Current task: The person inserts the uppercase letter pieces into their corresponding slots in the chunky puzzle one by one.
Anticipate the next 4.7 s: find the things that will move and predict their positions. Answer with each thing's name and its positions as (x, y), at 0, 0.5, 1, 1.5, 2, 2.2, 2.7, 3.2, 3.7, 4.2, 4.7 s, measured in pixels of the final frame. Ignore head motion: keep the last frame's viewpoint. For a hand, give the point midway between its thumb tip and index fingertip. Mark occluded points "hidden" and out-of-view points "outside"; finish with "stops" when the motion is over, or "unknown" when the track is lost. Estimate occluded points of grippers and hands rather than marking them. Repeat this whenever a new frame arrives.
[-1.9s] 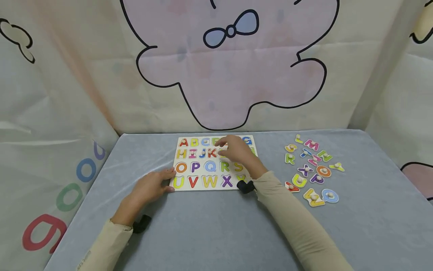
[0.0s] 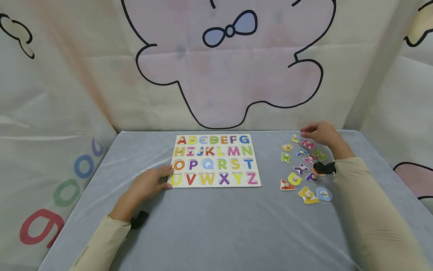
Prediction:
yellow-green letter L piece: (296, 139) (294, 138) (277, 145) (272, 159) (271, 160) (270, 158) (235, 146) (223, 147) (220, 151) stops
right hand: (305, 133) (297, 137) (280, 145) (274, 160) (273, 160) (270, 158) (237, 146) (224, 146) (221, 152) (221, 151) (239, 142)

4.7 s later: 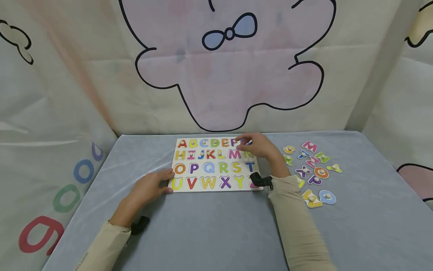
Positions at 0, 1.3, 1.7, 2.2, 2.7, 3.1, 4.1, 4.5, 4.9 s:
pink letter M piece: (310, 146) (308, 146) (304, 141) (279, 146) (271, 154) (269, 156) (269, 155) (255, 149) (236, 151)
right hand: (240, 145) (314, 146) (309, 142) (282, 147) (273, 154) (273, 155) (272, 154) (258, 148) (238, 150)

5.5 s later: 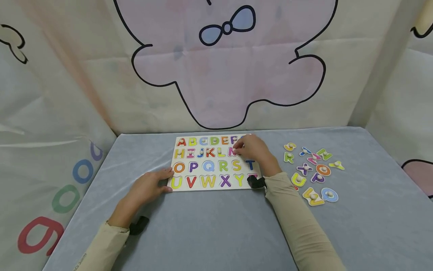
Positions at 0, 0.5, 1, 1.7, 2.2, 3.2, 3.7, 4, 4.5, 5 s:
green letter N piece: (324, 154) (324, 154) (324, 154) (323, 154) (322, 149) (275, 157) (271, 157) (270, 158) (257, 148) (249, 150)
right hand: (237, 151) (245, 142) (301, 139) (332, 152) (329, 149) (278, 159) (275, 158) (274, 159) (262, 149) (253, 149)

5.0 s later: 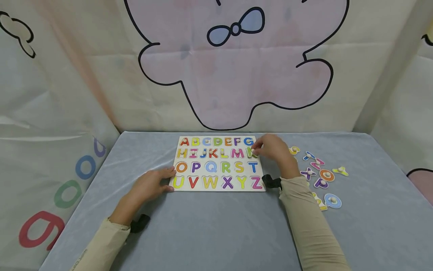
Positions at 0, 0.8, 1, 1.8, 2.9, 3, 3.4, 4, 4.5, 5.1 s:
orange letter O piece: (327, 175) (327, 175) (327, 175) (327, 175) (305, 167) (289, 170) (277, 174) (276, 172) stops
right hand: (256, 152) (260, 144) (273, 145) (332, 163) (305, 169) (293, 171) (280, 177) (280, 174) (280, 175) (277, 173)

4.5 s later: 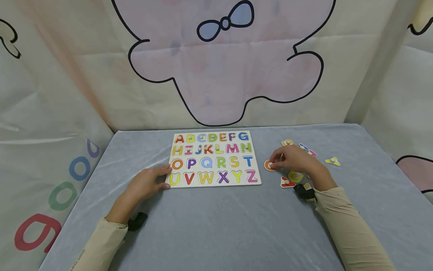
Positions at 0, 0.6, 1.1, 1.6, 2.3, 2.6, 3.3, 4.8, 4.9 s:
orange letter O piece: (271, 165) (269, 162) (245, 157) (207, 161) (176, 164) stops
purple letter P piece: (315, 174) (315, 174) (315, 174) (315, 174) (315, 174) (315, 174) hidden (308, 164) (301, 161)
right hand: (275, 167) (272, 165) (248, 159) (208, 162) (178, 165) (184, 159) (270, 146) (312, 167) (305, 163)

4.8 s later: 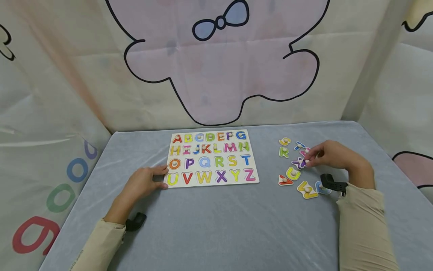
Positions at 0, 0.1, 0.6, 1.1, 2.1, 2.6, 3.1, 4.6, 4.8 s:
purple letter P piece: (305, 162) (298, 159) (276, 161) (274, 159) (252, 154) (204, 157) (189, 162) stops
right hand: (309, 165) (303, 161) (280, 162) (278, 161) (255, 154) (205, 157) (191, 163) (304, 137) (313, 143)

